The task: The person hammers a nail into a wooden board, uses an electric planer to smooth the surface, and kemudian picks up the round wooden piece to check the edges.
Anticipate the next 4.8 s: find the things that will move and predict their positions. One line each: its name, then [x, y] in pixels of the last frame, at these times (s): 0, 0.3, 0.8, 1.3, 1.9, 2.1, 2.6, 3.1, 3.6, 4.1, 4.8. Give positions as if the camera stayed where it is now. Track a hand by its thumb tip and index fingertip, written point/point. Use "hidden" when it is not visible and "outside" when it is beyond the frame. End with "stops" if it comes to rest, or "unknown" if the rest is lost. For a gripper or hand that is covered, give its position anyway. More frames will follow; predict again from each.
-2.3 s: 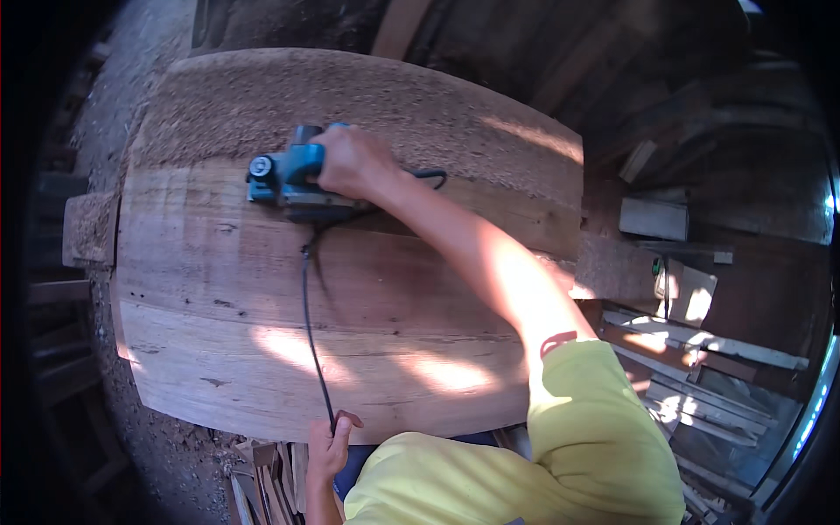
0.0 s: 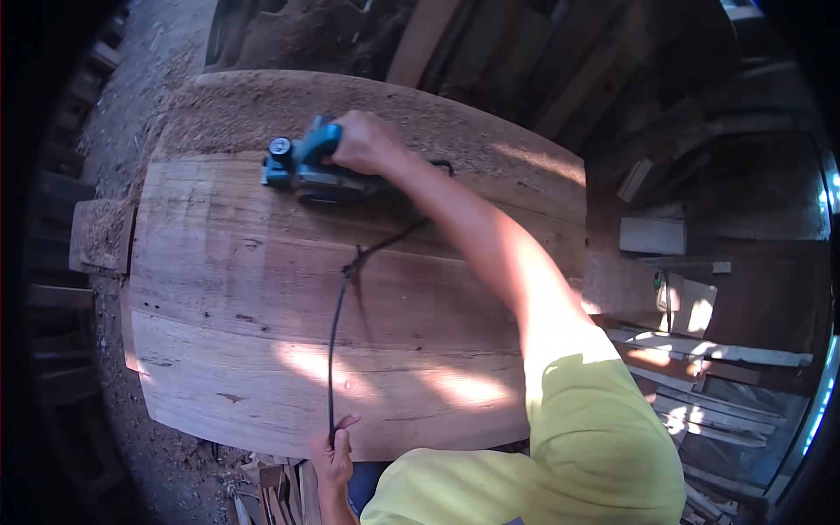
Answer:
teal electric planer: [319, 167] [562, 213] [563, 208] [373, 148] [160, 138] [168, 141] [429, 151] [596, 211] [474, 146] [220, 116] [270, 107]
black power cord: [344, 289] [553, 337] [566, 311] [366, 267] [257, 257] [233, 262] [454, 277] [595, 311] [472, 259] [344, 242] [279, 223]
left hand: [335, 426]/[349, 417] [482, 419]/[482, 414] [505, 406]/[502, 399] [312, 391]/[317, 374] [260, 393]/[274, 376] [255, 397]/[271, 379] [409, 408]/[412, 390] [516, 398]/[517, 384] [389, 384]/[395, 361] [298, 382]/[291, 370] [292, 380]/[291, 367]
right hand: [325, 153]/[326, 138] [575, 219]/[573, 204] [580, 215]/[575, 193] [383, 139]/[381, 126] [153, 114]/[163, 104] [162, 118]/[172, 101] [441, 151]/[445, 136] [611, 216]/[608, 201] [494, 147]/[491, 137] [217, 101]/[226, 83] [276, 93]/[284, 77]

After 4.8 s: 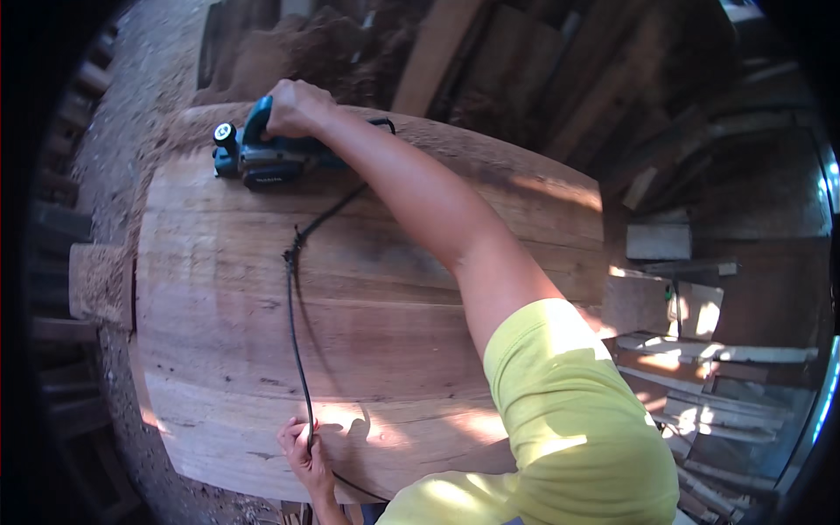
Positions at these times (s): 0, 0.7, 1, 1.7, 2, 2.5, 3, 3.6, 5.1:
teal electric planer: [266, 148] [604, 205] [593, 194] [326, 129] [194, 136] [279, 121] [586, 180] [568, 174] [176, 122]
black power cord: [290, 276] [622, 322] [611, 308] [403, 273] [348, 267] [327, 269] [602, 310] [582, 298] [282, 266]
left hand: [324, 435]/[322, 424] [557, 423]/[562, 412] [549, 413]/[558, 400] [389, 429]/[379, 416] [365, 434]/[356, 422] [346, 433]/[340, 420] [530, 418]/[541, 399] [519, 407]/[531, 384] [357, 427]/[352, 420]
right hand: [271, 133]/[279, 113] [621, 208]/[621, 202] [611, 196]/[610, 188] [333, 114]/[330, 101] [186, 114]/[191, 99] [283, 105]/[286, 86] [602, 183]/[603, 174] [588, 175]/[586, 165] [168, 116]/[175, 103]

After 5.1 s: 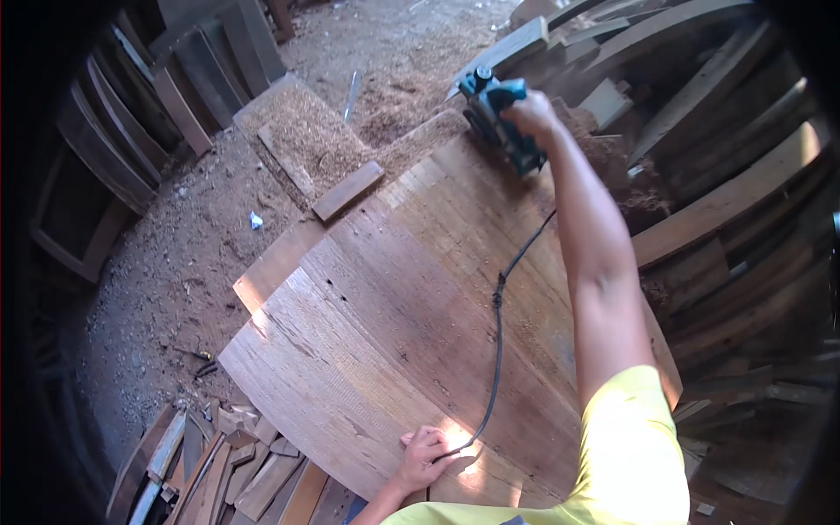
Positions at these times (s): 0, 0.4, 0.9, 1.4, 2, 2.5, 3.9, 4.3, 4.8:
teal electric planer: [500, 121] [619, 365] outside outside outside outside outside outside outside
black power cord: [499, 308] [501, 408] outside outside [518, 520] [508, 500] outside outside outside
left hand: [456, 457]/[456, 450] [427, 446]/[443, 441] outside outside/[503, 524] outside/[464, 515] [465, 516]/[456, 499] outside outside outside
right hand: [501, 110]/[509, 106] [632, 382]/[639, 363] outside outside outside outside outside outside outside

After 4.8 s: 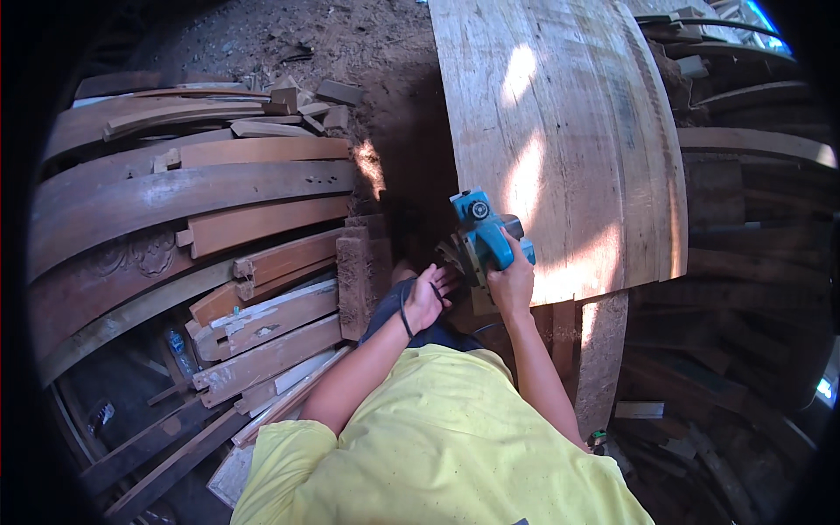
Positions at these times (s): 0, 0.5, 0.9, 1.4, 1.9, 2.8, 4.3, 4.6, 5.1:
teal electric planer: [488, 236] [476, 177] [466, 129] [459, 85] [447, 35] outside [523, 336] [522, 310] [516, 259]
black power cord: [404, 312] [456, 316] [448, 265] [446, 227] [446, 176] [472, 119] [470, 323] [472, 293] [468, 262]
left hand: [432, 263]/[452, 266] [430, 246]/[451, 252] [420, 219]/[442, 233] [424, 184]/[444, 196] [435, 117]/[443, 132] [454, 110]/[457, 135] [468, 289]/[450, 238] [467, 264]/[453, 242] [443, 238]/[455, 244]
right hand: [492, 264]/[504, 228] [483, 198]/[492, 170] [473, 140]/[482, 113] [466, 88]/[472, 67] [454, 43]/[462, 27] outside [519, 361]/[538, 331] [521, 336]/[541, 307] [520, 281]/[538, 251]

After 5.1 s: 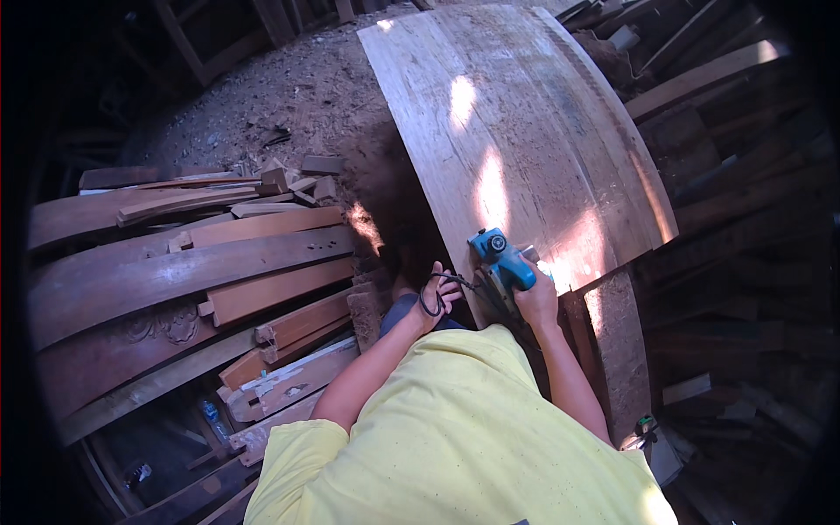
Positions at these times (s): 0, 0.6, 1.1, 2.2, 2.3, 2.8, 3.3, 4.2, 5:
teal electric planer: [503, 266] [482, 213] [449, 154] [402, 70] [400, 63] [389, 40] [382, 22] [539, 306] [528, 284]
black power cord: [463, 283] [446, 247] [421, 208] [394, 138] [393, 134] [383, 125] [397, 116] [481, 306] [475, 304]
left hand: [433, 264]/[450, 272] [402, 236]/[428, 248] [364, 191]/[397, 196] [349, 154]/[371, 158] [351, 149]/[372, 155] [368, 142]/[385, 148] [385, 144]/[393, 143] [454, 276]/[454, 245] [442, 291]/[436, 268]
right hand: [513, 286]/[521, 254] [494, 226]/[497, 198] [459, 169]/[463, 143] [408, 66]/[412, 56] [406, 58]/[410, 52] [391, 31]/[398, 29] [380, 9]/[385, 6] [546, 331]/[554, 301] [538, 302]/[545, 272]

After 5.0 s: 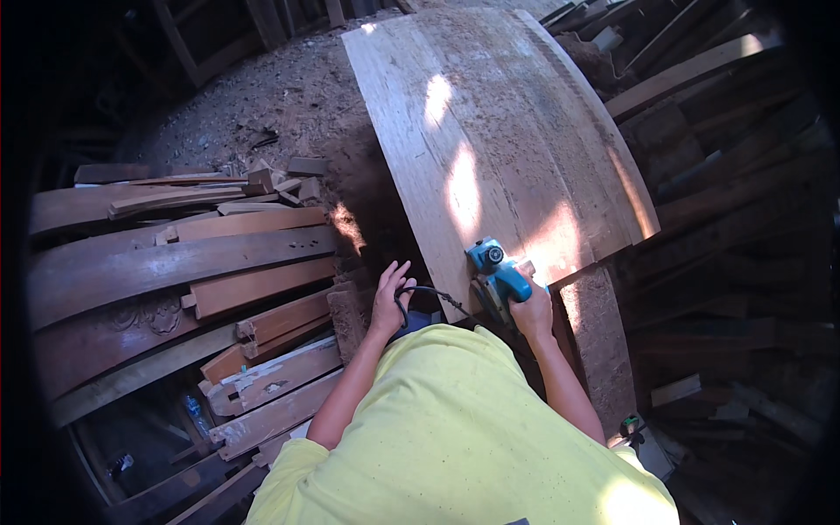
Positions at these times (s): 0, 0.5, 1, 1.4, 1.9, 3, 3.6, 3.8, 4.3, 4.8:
teal electric planer: [500, 278] [480, 236] [458, 190] [436, 145] [421, 109] [387, 47] [385, 30] [377, 19] [448, 115] [531, 306]
black power cord: [446, 298] [430, 260] [413, 218] [395, 185] [378, 155] [363, 123] [378, 113] [371, 98] [390, 210] [449, 312]
left hand: [413, 285]/[408, 262] [391, 255]/[394, 240] [358, 199]/[380, 198] [353, 183]/[371, 185] [338, 157]/[357, 161] [349, 134]/[364, 149] [359, 132]/[373, 142] [351, 126]/[363, 128] [312, 203]/[332, 188] [413, 293]/[441, 287]
right hand: [511, 296]/[517, 266] [491, 250]/[497, 220] [468, 204]/[474, 177] [445, 158]/[450, 135] [428, 116]/[432, 96] [393, 40]/[395, 38] [383, 18]/[391, 16] [378, 6]/[381, 4] [454, 120]/[461, 107] [537, 330]/[545, 308]

